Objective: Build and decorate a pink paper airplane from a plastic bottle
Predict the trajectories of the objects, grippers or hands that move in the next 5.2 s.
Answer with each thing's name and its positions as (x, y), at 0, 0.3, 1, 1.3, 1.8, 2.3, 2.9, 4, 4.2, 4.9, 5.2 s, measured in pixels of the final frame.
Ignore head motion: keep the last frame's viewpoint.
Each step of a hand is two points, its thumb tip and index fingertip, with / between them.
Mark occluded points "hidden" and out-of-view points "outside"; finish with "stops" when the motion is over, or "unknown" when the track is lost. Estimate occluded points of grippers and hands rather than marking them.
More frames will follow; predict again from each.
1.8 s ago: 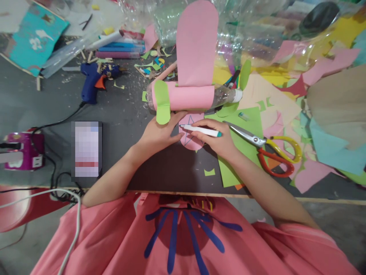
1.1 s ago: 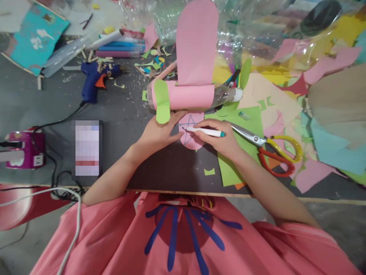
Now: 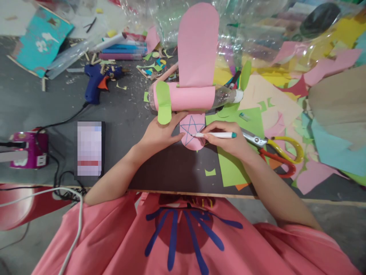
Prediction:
white marker with teal end: (214, 135) (216, 135) (221, 136) (223, 137) (225, 136) (235, 129) (216, 121) (213, 126) (214, 126) (215, 122) (214, 123)
right hand: (203, 136)/(203, 139) (204, 136)/(206, 140) (209, 136)/(209, 141) (211, 136)/(213, 141) (214, 135)/(217, 140) (222, 122)/(219, 134) (203, 118)/(203, 119) (199, 125)/(200, 126) (199, 126)/(199, 127) (202, 120)/(201, 121) (201, 122)/(200, 123)

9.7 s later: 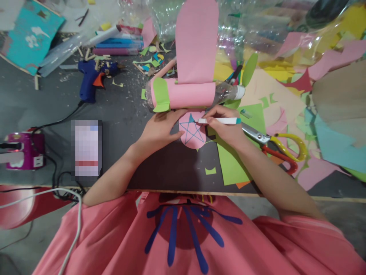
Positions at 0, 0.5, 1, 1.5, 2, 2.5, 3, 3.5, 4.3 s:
white marker with teal end: (218, 121) (219, 121) (221, 120) (215, 126) (213, 127) (212, 128) (212, 133) (213, 127) (216, 127)
right hand: (206, 120)/(204, 123) (207, 120)/(205, 123) (209, 117)/(205, 120) (197, 126)/(197, 125) (197, 127)/(198, 127) (196, 128)/(198, 130) (195, 135)/(195, 135) (197, 127)/(199, 128) (199, 126)/(200, 129)

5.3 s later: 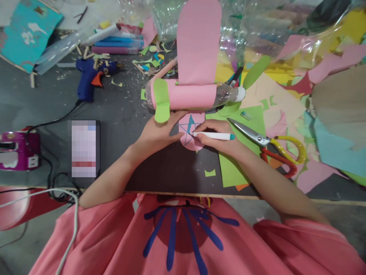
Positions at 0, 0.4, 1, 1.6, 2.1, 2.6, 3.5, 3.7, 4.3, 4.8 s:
white marker with teal end: (212, 135) (214, 130) (215, 129) (213, 135) (218, 127) (216, 130) (217, 127) stops
right hand: (196, 136)/(197, 139) (197, 131)/(198, 132) (199, 128)/(201, 130) (197, 136)/(198, 139) (200, 124)/(203, 127) (199, 129)/(201, 133) (201, 126)/(203, 129) stops

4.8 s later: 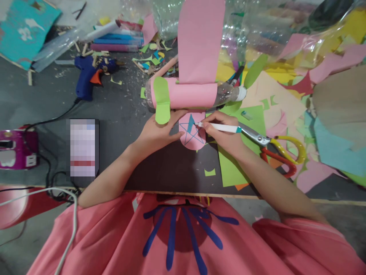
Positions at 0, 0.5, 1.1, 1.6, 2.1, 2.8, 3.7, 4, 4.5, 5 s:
white marker with teal end: (218, 127) (219, 126) (219, 134) (217, 132) (216, 135) (218, 132) (216, 138) (218, 132) (217, 135) (220, 131)
right hand: (201, 125)/(203, 129) (201, 125)/(204, 128) (204, 129)/(200, 128) (203, 130)/(203, 130) (201, 134)/(200, 135) (204, 130)/(204, 131) (199, 138)/(200, 141) (204, 128)/(204, 132) (202, 133)/(201, 137) (206, 128)/(205, 132)

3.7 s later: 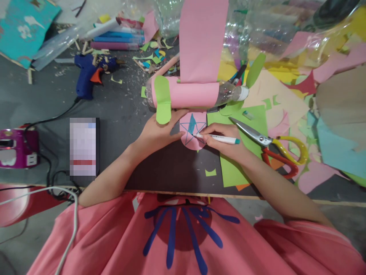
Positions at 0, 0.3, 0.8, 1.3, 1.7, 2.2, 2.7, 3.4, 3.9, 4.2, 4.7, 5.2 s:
white marker with teal end: (217, 138) (219, 132) (218, 135) (221, 131) (220, 133) (218, 138) (221, 134) stops
right hand: (200, 138)/(201, 141) (205, 128)/(205, 132) (203, 133)/(201, 137) (207, 127)/(206, 132) (204, 130)/(206, 135) (201, 137)/(202, 142) (206, 130)/(207, 136) (206, 131)/(205, 137) (208, 129)/(207, 135) (207, 130)/(206, 138) (205, 132)/(205, 139) (208, 129)/(208, 137)

